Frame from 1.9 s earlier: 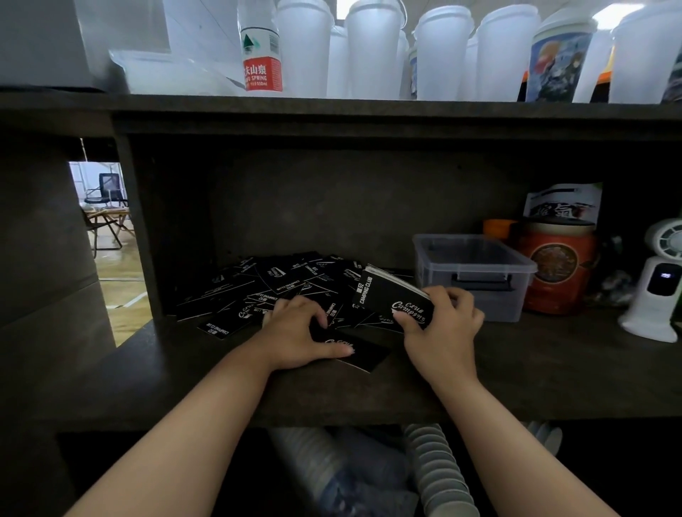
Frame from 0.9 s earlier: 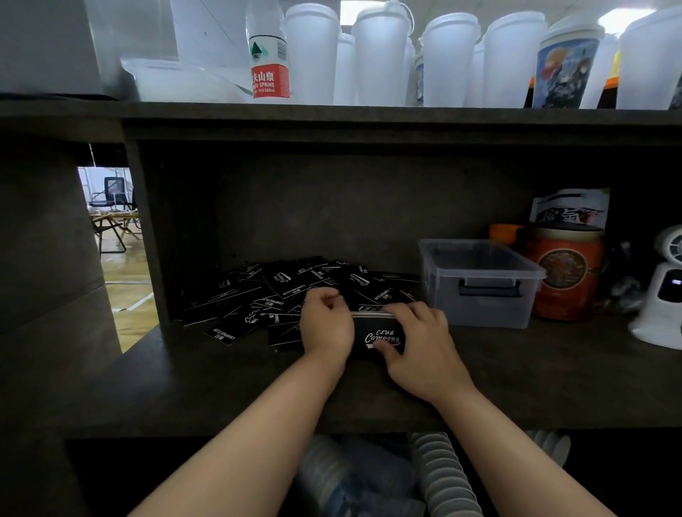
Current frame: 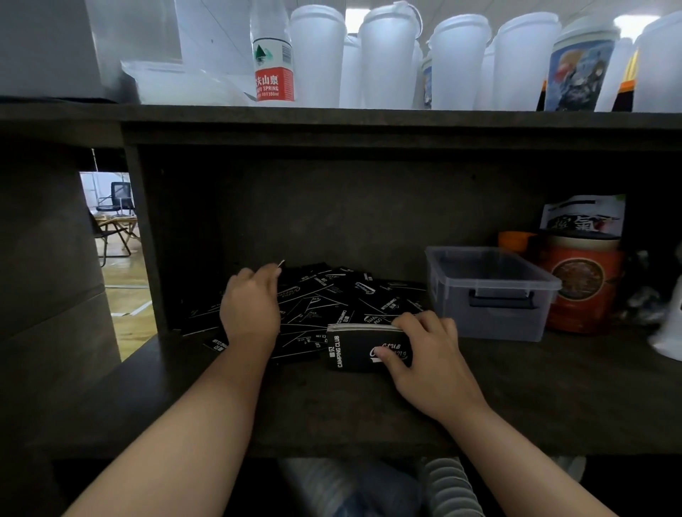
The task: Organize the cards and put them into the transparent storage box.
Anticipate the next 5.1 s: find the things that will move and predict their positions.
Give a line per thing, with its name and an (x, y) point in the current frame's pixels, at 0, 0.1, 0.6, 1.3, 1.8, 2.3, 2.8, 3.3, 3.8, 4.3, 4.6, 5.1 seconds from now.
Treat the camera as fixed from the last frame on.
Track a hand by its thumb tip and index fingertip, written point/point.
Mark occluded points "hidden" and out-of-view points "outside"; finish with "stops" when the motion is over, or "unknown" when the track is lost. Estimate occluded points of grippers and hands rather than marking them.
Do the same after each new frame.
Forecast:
black card with white lettering: (294, 276) (298, 266) (322, 288) hidden hidden hidden hidden hidden hidden hidden hidden hidden
black card with white lettering: hidden hidden hidden hidden hidden hidden hidden hidden (247, 310) (300, 296) (348, 315) hidden
left hand: (274, 272)/(272, 271) (265, 270)/(266, 270) (285, 275)/(272, 256) (332, 299)/(344, 294) (315, 316)/(306, 290) (304, 291)/(307, 291) (337, 311)/(350, 315) (234, 312)/(217, 274) (262, 307)/(260, 300) (269, 308)/(299, 289) (305, 316)/(321, 274) (239, 313)/(227, 276)
right hand: (374, 346)/(385, 320) (373, 346)/(385, 323) (371, 353)/(381, 312) (372, 346)/(383, 312) (371, 347)/(383, 321) (370, 348)/(383, 321) (370, 352)/(382, 317) (369, 351)/(381, 321) (369, 349)/(382, 320) (370, 348)/(383, 320) (370, 347)/(390, 292) (369, 350)/(380, 320)

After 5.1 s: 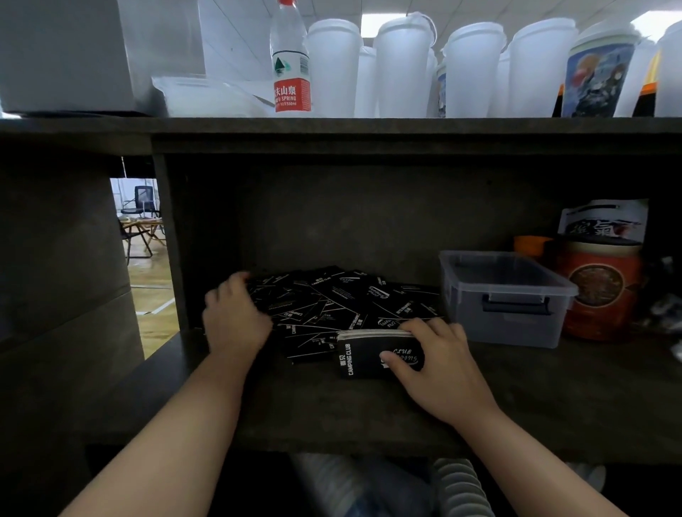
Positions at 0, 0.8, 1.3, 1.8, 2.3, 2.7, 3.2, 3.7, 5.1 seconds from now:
stack of black cards: (380, 354) (382, 354) (386, 351) (381, 353) (381, 352) (381, 353) (382, 351) (381, 352) (279, 362)
left hand: (256, 314)/(245, 278) (320, 313)/(322, 317) (350, 319)/(364, 314) (347, 300)/(334, 265) (352, 294)/(354, 279) (358, 306)/(350, 297) (259, 282)/(260, 284) (262, 291)/(245, 276) (276, 322)/(270, 353)
right hand: (382, 352)/(392, 323) (383, 354)/(424, 281) (384, 352)/(394, 316) (384, 349)/(393, 316) (384, 350)/(392, 319) (384, 350)/(392, 318) (386, 350)/(395, 318) (385, 350)/(397, 319) (285, 356)/(286, 335)

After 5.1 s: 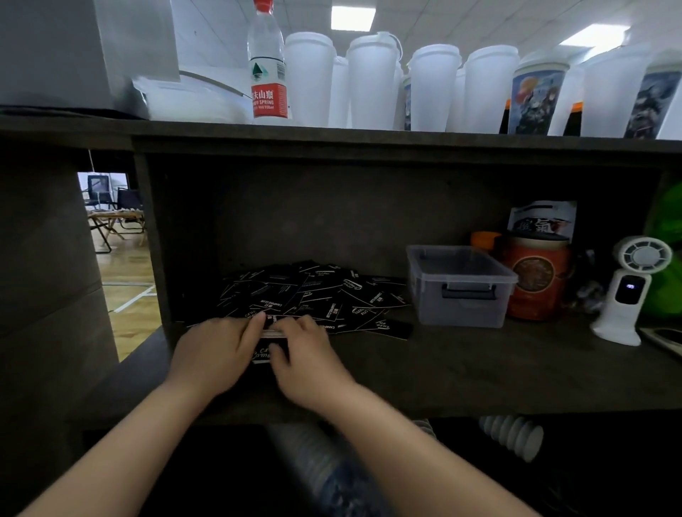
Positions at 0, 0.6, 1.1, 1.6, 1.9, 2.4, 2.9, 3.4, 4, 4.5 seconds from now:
stack of black cards: (264, 348) (277, 347) stops
black card with white lettering: hidden hidden (362, 294) (345, 255) (303, 323) hidden hidden hidden hidden hidden
black card with white lettering: hidden hidden hidden hidden hidden hidden hidden (341, 277) (289, 310) hidden
left hand: (261, 312)/(256, 341) (251, 313)/(242, 349) (251, 312)/(244, 347) (250, 309)/(251, 308) (262, 307)/(266, 303) (259, 310)/(254, 342) (258, 310)/(252, 342) (258, 311)/(251, 344) (256, 310)/(236, 283) (252, 308)/(250, 340)
right hand: (271, 342)/(270, 323) (360, 300)/(367, 286) (363, 306)/(372, 302) (357, 263)/(352, 266) (314, 316)/(304, 325) (345, 298)/(338, 282) (355, 286)/(331, 267) (365, 266)/(362, 264) (316, 296)/(316, 296) (300, 302)/(290, 284)

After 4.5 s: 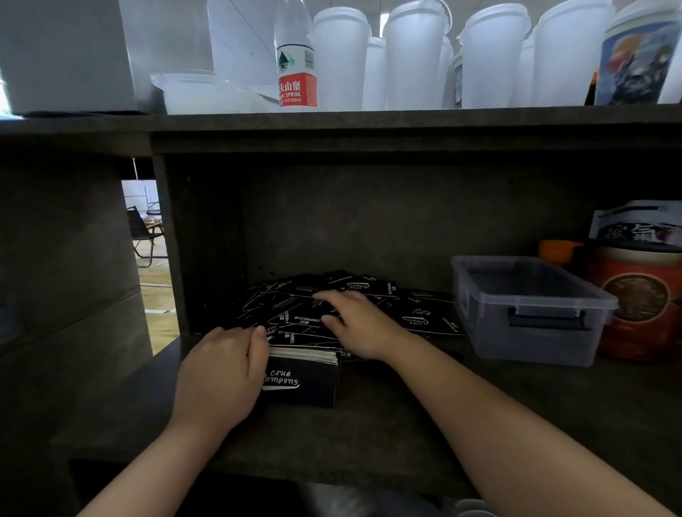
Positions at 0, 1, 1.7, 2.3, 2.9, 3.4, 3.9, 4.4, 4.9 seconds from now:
black card with white lettering: hidden hidden (327, 286) (309, 286) hidden hidden hidden hidden hidden
black card with white lettering: hidden hidden hidden hidden hidden hidden (355, 313) (343, 373) (342, 373)
right hand: (323, 319)/(314, 297) (370, 322)/(391, 290) (340, 286)/(337, 289) (347, 282)/(350, 283) (329, 353)/(335, 366) (435, 333)/(423, 323) (380, 316)/(360, 297) (358, 300)/(347, 304) (321, 335)/(323, 291)

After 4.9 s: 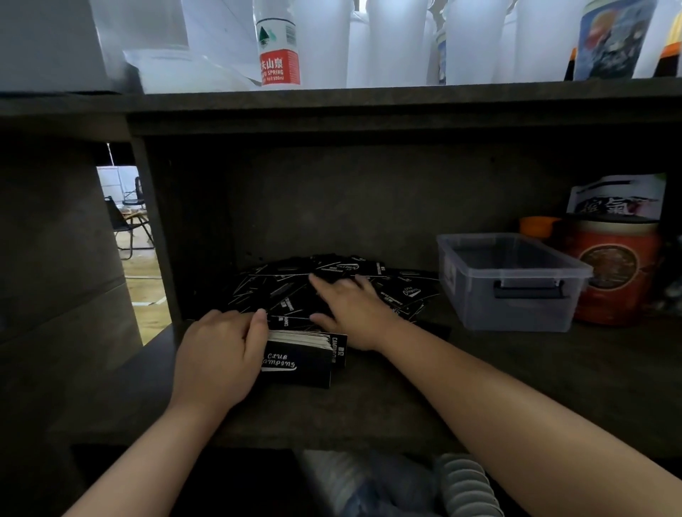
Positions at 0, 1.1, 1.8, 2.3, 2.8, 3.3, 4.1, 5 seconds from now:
stack of black cards: (285, 358) (284, 358) (277, 351) (355, 357) (350, 360) (350, 359) (353, 368) (352, 372)
left hand: (260, 309)/(256, 348) (257, 308)/(243, 279) (237, 295)/(259, 320) (293, 321)/(283, 297) (280, 259)/(271, 250) (310, 288)/(304, 271) (297, 313)/(293, 293) (317, 275)/(317, 284)
right hand: (314, 316)/(314, 273) (360, 265)/(351, 255) (291, 322)/(291, 327) (383, 312)/(382, 301) (389, 314)/(399, 358) (390, 314)/(398, 355) (400, 320)/(400, 357) (390, 322)/(392, 355)

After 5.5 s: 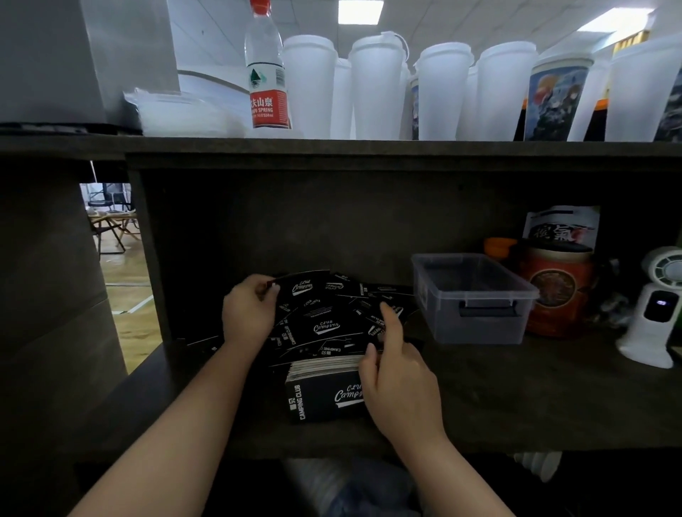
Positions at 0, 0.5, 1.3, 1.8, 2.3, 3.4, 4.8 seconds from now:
stack of black cards: (338, 388) (337, 385) (337, 386) (320, 381) (310, 396) (298, 395) (350, 393)
black card with white lettering: hidden (322, 327) (328, 348) hidden hidden hidden hidden
left hand: (275, 288)/(274, 283) (281, 336)/(294, 352) (285, 338)/(309, 341) (272, 333)/(289, 318) (252, 359)/(272, 340) (252, 338)/(274, 345) (308, 347)/(323, 364)
right hand: (369, 346)/(383, 304) (371, 345)/(369, 359) (367, 342)/(365, 314) (353, 351)/(344, 367) (381, 345)/(367, 325) (296, 371)/(295, 370) (381, 352)/(380, 318)

